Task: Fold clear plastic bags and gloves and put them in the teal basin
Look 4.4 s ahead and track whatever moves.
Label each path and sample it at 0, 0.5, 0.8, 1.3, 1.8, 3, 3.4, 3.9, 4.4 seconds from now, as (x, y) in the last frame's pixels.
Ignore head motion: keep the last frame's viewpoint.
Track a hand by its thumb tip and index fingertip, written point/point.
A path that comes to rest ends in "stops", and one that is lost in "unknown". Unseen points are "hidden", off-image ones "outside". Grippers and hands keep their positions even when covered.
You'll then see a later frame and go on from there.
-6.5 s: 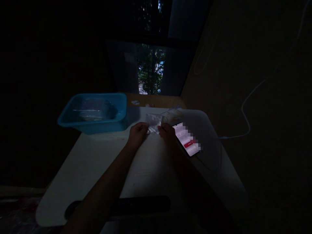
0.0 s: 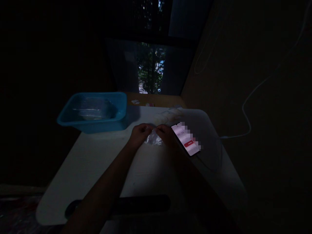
clear plastic bag: (154, 136) (154, 138) (154, 137) (153, 135) (153, 133) (155, 128) (154, 130) (156, 140) (155, 140)
right hand: (156, 130)/(156, 132) (156, 131)/(156, 132) (156, 131)/(156, 132) (158, 129)/(158, 131) (160, 127)/(159, 130) (162, 124)/(161, 126) (160, 124)/(158, 125) (156, 129)/(157, 131) (156, 129)/(156, 131)

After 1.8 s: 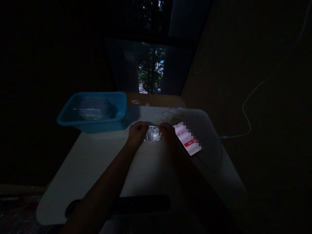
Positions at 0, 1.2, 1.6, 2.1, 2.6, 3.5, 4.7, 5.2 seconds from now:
clear plastic bag: (153, 133) (155, 128) (154, 130) (156, 140) (155, 140) (154, 135) (154, 133) (154, 130)
left hand: (148, 126)/(148, 127) (150, 126)/(149, 129) (150, 128)/(148, 130) (153, 133)/(151, 134) (153, 131)/(153, 132) (148, 127)/(148, 128) unknown

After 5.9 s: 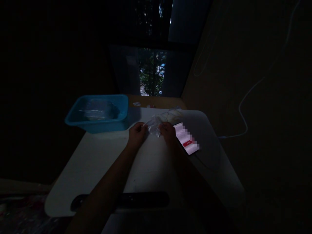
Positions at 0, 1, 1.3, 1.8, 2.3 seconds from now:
clear plastic bag: (154, 126) (153, 125) (150, 120) (130, 133) (134, 135)
teal plastic basin: (99, 114) (106, 120) (119, 129) (141, 146) (141, 146)
left hand: (147, 125)/(147, 127) (89, 119)/(86, 111) unknown
right hand: (159, 126)/(159, 127) (161, 124)/(162, 126) (160, 119)/(161, 121) (137, 127)/(138, 131) (140, 130)/(139, 123)

